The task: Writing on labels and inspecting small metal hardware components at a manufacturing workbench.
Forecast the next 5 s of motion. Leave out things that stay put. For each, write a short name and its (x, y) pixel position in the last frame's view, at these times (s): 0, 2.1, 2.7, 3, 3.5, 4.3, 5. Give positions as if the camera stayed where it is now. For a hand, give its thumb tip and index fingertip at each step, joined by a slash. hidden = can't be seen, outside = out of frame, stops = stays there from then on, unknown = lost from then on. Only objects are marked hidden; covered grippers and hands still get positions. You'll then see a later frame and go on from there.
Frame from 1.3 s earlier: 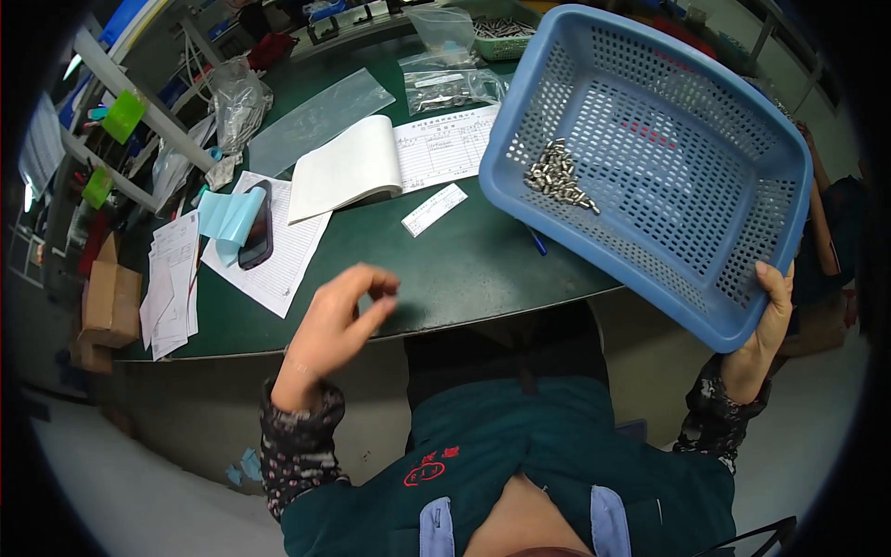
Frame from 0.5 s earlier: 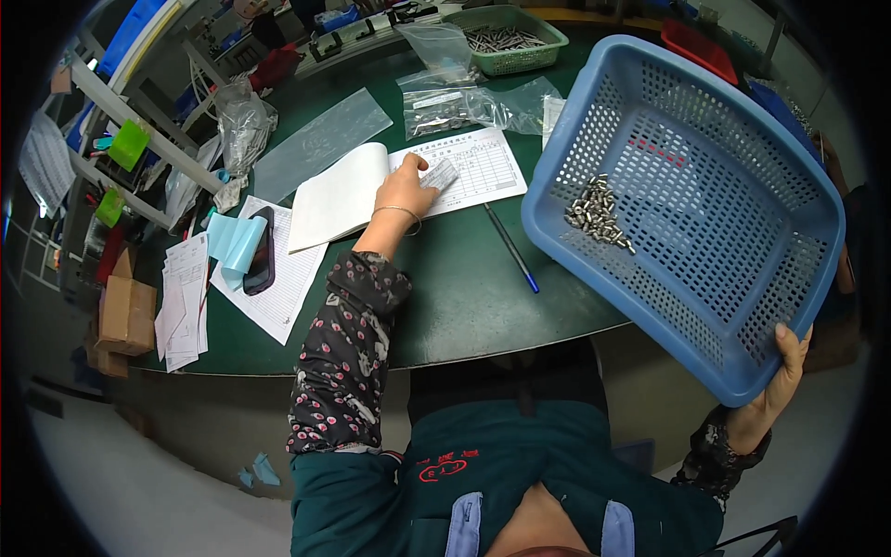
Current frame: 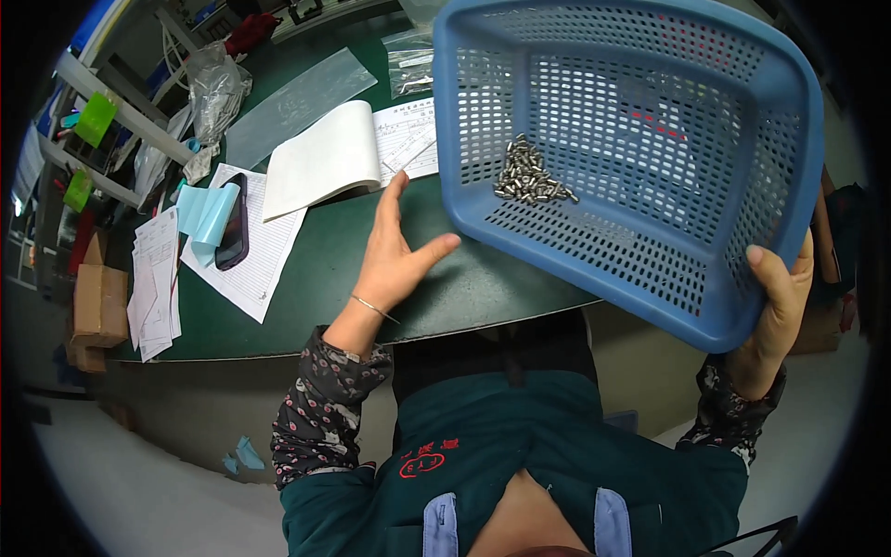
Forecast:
light blue perforated plastic basket: (629, 160) (738, 187) (720, 172) stops
pile of small metal parts: (528, 175) (417, 216) (416, 213) (421, 214) stops
small silver metal part: hidden (470, 243) (470, 243) (470, 243) (470, 243) (479, 248) (440, 243)
left hand: (455, 237)/(400, 173) (432, 240)/(385, 192) (421, 231)/(379, 193) (424, 229)/(384, 193) (405, 257)/(384, 224) (431, 283)/(426, 275) (424, 265)/(424, 255)
right hand: (759, 251)/(763, 199) (762, 244)/(771, 238) (678, 191)/(669, 184) (632, 170)/(619, 162) (622, 200)/(617, 188) (479, 257)/(485, 246) (453, 247)/(455, 239)

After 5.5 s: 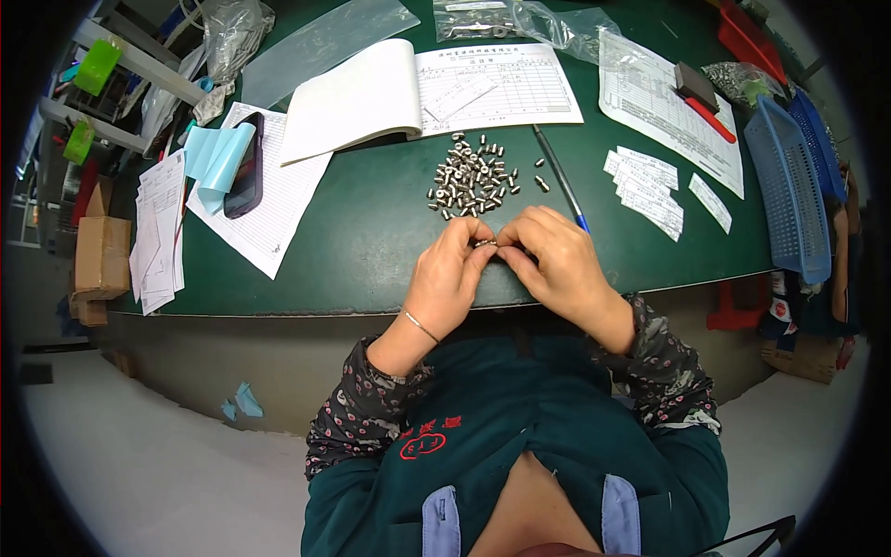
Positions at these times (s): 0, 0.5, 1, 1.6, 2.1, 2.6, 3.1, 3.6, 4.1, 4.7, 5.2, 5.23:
small silver metal part: (480, 244) (499, 343) (500, 339) (500, 339) (507, 338) hidden hidden hidden hidden hidden hidden hidden
small silver metal part: (493, 244) (514, 341) (514, 334) (513, 333) (518, 335) hidden hidden hidden hidden hidden hidden hidden
small silver metal part: (542, 184) (542, 184) (542, 184) (542, 184) (542, 184) (542, 184) (543, 180) (537, 260) (537, 297) (521, 344) hidden hidden
left hand: (485, 248)/(481, 237) (503, 348)/(507, 334) (502, 345)/(506, 334) (500, 343)/(506, 331) (503, 340)/(511, 329) (504, 320)/(517, 335) (511, 306)/(527, 309) (513, 265)/(533, 270) (512, 294)/(527, 310) (507, 336)/(515, 350) (521, 341)/(523, 353) (521, 340)/(525, 353)
right hand: (508, 251)/(515, 245) (520, 343)/(527, 332) (518, 346)/(523, 329) (517, 345)/(517, 328) (520, 345)/(522, 329) (514, 360)/(514, 342) (552, 184)/(556, 184) (541, 267)/(546, 256) (532, 307)/(541, 298) (518, 351)/(521, 340) (525, 354)/(527, 339) (526, 353)/(527, 337)

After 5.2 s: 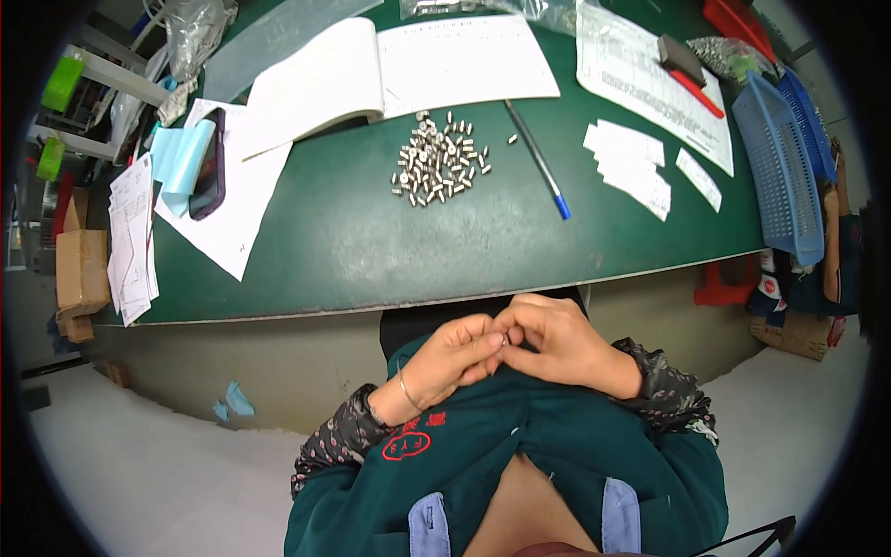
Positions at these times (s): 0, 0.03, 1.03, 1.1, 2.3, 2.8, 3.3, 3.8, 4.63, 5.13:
small silver metal part: (512, 139) (512, 139) (488, 153) (486, 154) (500, 242) (437, 219) (470, 267) (503, 316) (499, 320) (510, 315)
small silver metal part: hidden hidden hidden hidden hidden hidden hidden (480, 333) (486, 325) (496, 320)
left hand: (498, 334)/(502, 345) (498, 333)/(504, 345) (398, 202)/(423, 200) (396, 197)/(414, 196) (387, 209)/(374, 193) (373, 168)/(366, 153) (383, 182)/(384, 178) (473, 338)/(471, 325) (479, 332)/(481, 320) (482, 321)/(491, 308)
right hand: (503, 348)/(504, 332) (504, 347)/(504, 330) (502, 177)/(498, 169) (506, 174)/(505, 171) (506, 250)/(502, 239) (446, 220)/(443, 212) (443, 226)/(439, 220) (498, 322)/(493, 310) (496, 327)/(492, 313) (509, 317)/(510, 299)

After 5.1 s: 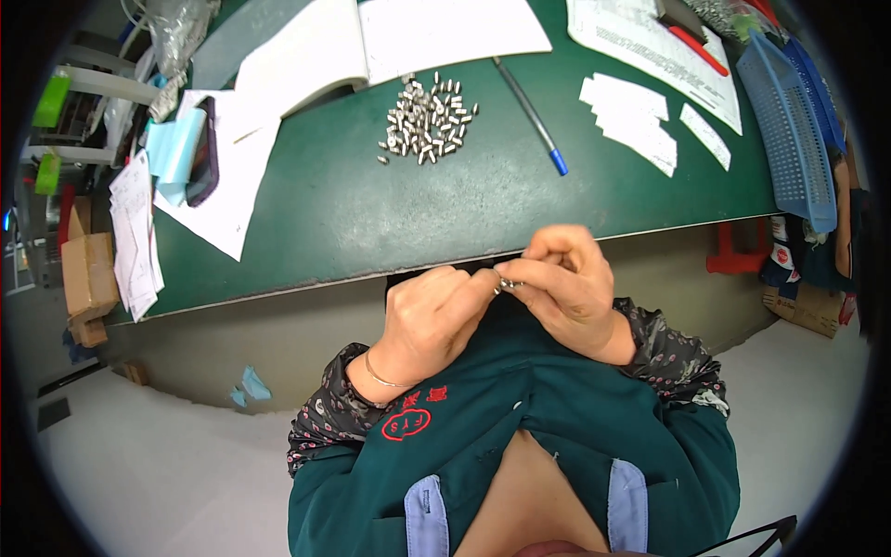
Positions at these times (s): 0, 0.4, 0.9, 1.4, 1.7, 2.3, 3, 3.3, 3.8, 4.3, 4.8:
small silver metal part: (510, 284) (510, 227) (490, 170) (486, 169) hidden hidden hidden hidden hidden hidden hidden
small silver metal part: (497, 290) (490, 224) (466, 171) (467, 170) hidden hidden hidden hidden hidden hidden hidden
left hand: (483, 291)/(490, 277) (465, 223)/(483, 208) (468, 186)/(462, 172) (465, 179)/(463, 174) (470, 168)/(478, 184) (452, 166)/(471, 174) (397, 150)/(414, 156) (418, 164)/(418, 160) (430, 177)/(421, 169) (439, 171)/(433, 171) (433, 163)/(441, 165)
right hand: (510, 286)/(508, 267) (513, 221)/(520, 207) (484, 183)/(486, 168) (481, 182)/(482, 168) (476, 183)/(476, 173) (470, 190)/(449, 163) (464, 159)/(464, 150) (460, 156)/(465, 149) (459, 165)/(465, 158) (461, 174)/(458, 158) (457, 174)/(458, 158)

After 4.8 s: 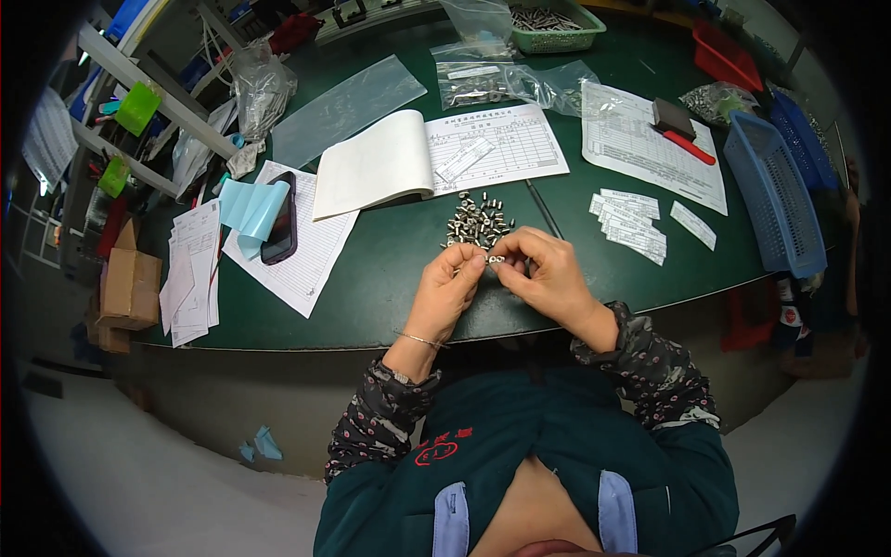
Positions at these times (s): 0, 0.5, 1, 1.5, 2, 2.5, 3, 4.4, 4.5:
left hand: (480, 257)/(485, 259) (489, 263)/(492, 275) (431, 248)/(445, 265) (444, 247)/(439, 246) (448, 254)/(430, 262) (484, 269)/(481, 267) (479, 262)/(485, 275) (477, 267)/(470, 259) (478, 266)/(471, 259)
right hand: (498, 266)/(499, 254) (497, 277)/(498, 265) (493, 259)/(486, 253) (486, 250)/(489, 243) (492, 263)/(493, 256) (501, 273)/(501, 260) (498, 278)/(501, 261) (514, 241)/(510, 232) (516, 242)/(511, 233)

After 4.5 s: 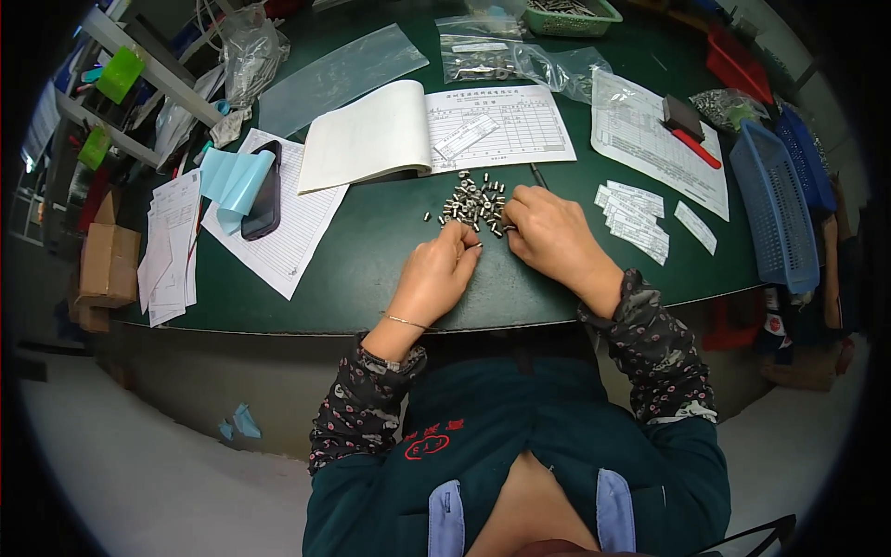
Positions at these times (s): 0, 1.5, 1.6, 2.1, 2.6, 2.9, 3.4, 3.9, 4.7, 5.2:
small silver metal part: hidden hidden hidden (516, 208) (516, 207) (515, 211) (509, 250) (510, 259) hidden hidden
small silver metal part: (426, 217) (426, 217) (426, 217) (424, 216) (422, 215) (421, 214) (488, 247) (497, 255) hidden hidden
handful of small metal parts: hidden (422, 267) (416, 267) hidden hidden hidden (454, 262) (462, 278) (471, 302) (472, 304)
left hand: (475, 250)/(468, 242) (414, 224)/(428, 242) (403, 220)/(419, 226) (429, 219)/(431, 207) (420, 225)/(425, 212) (414, 222)/(416, 211) (484, 253)/(482, 244) (494, 261)/(493, 247) (473, 247)/(493, 272) (481, 256)/(491, 274)
right hand: (516, 227)/(512, 218) (500, 237)/(506, 223) (498, 240)/(505, 232) (531, 203)/(529, 199) (522, 210)/(529, 207) (527, 213)/(525, 211) (511, 255)/(510, 241) (514, 263)/(517, 248) (491, 291)/(492, 281) (492, 286)/(492, 276)

